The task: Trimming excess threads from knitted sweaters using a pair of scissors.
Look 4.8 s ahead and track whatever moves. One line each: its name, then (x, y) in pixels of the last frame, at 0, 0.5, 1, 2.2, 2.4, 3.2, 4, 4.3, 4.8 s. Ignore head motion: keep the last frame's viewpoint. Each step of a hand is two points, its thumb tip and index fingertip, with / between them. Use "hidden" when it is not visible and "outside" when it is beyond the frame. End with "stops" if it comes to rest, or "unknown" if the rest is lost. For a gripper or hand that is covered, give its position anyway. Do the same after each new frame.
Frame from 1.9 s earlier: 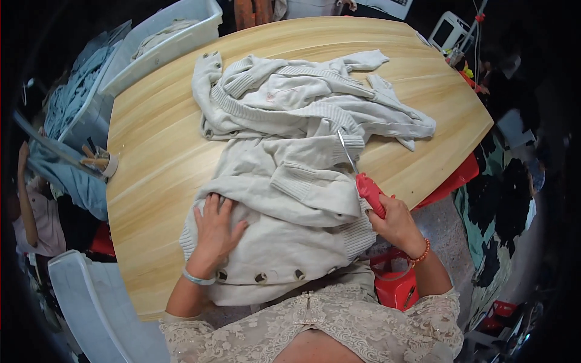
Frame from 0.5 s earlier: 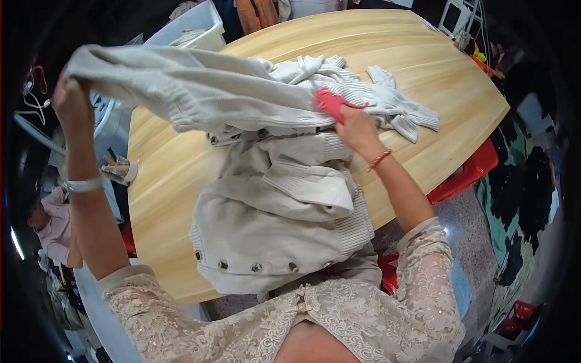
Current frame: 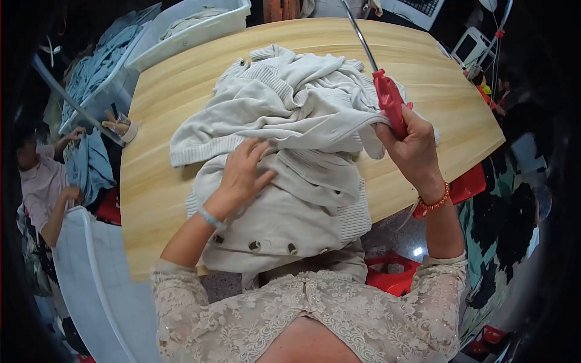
red-handled tool with long metal tip: (385, 89) (396, 50) (402, 142) (391, 220) (353, 219) (376, 235) (287, 242) (361, 177) (348, 168)
light grey buttoned knit sweater: (277, 113) (269, 109) (267, 170) (269, 165) (263, 165) (251, 171) (253, 166) (258, 169) (253, 168)
left hand: (270, 173)/(263, 144) (227, 149)/(233, 133) (157, 207)/(161, 209) (358, 219)/(366, 202) (353, 218)/(365, 200) (324, 229)/(336, 204) (235, 228)/(238, 208) (199, 220)/(191, 203) (185, 213)/(184, 199)
right hand: (380, 125)/(385, 120) (387, 93)/(395, 85) (403, 187)/(402, 175) (401, 234)/(407, 225) (372, 232)/(377, 221) (390, 246)/(387, 235) (310, 248)/(310, 236) (353, 198)/(363, 193) (346, 199)/(360, 182)

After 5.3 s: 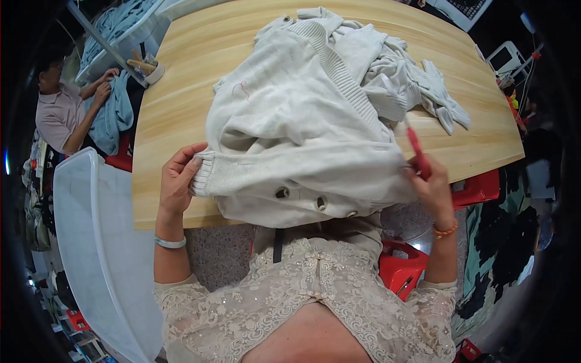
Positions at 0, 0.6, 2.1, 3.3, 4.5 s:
red-handled tool with long metal tip: (412, 138) (374, 176) (385, 142) (407, 67) (403, 38)
light grey buttoned knit sweater: (295, 118) (290, 117) (294, 83) (311, 83) (292, 87)
left hand: (200, 157)/(207, 144) (279, 190)/(282, 166) outside (299, 115)/(300, 107) (288, 144)/(309, 122)
right hand: (409, 170)/(415, 164) (387, 190)/(387, 173) (381, 157)/(391, 160) (399, 88)/(398, 89) (398, 64)/(406, 68)

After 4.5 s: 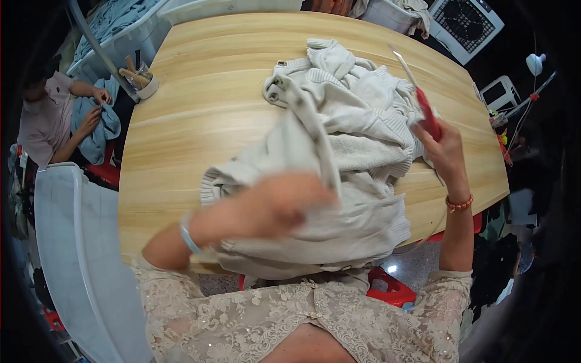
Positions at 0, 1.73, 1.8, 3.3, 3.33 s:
red-handled tool with long metal tip: (422, 100) (420, 211) (418, 218) (368, 271) (369, 273)
light grey buttoned knit sweater: (313, 159) (338, 192) (337, 188) (347, 200) (345, 199)
left hand: (298, 211)/(323, 192) (234, 231)/(245, 222) (235, 234)/(246, 223) (314, 240)/(322, 229) (318, 239)/(326, 229)
right hand: (413, 128)/(418, 131) (419, 223)/(425, 221) (421, 231)/(427, 226) (372, 284)/(374, 271) (375, 284)/(377, 271)

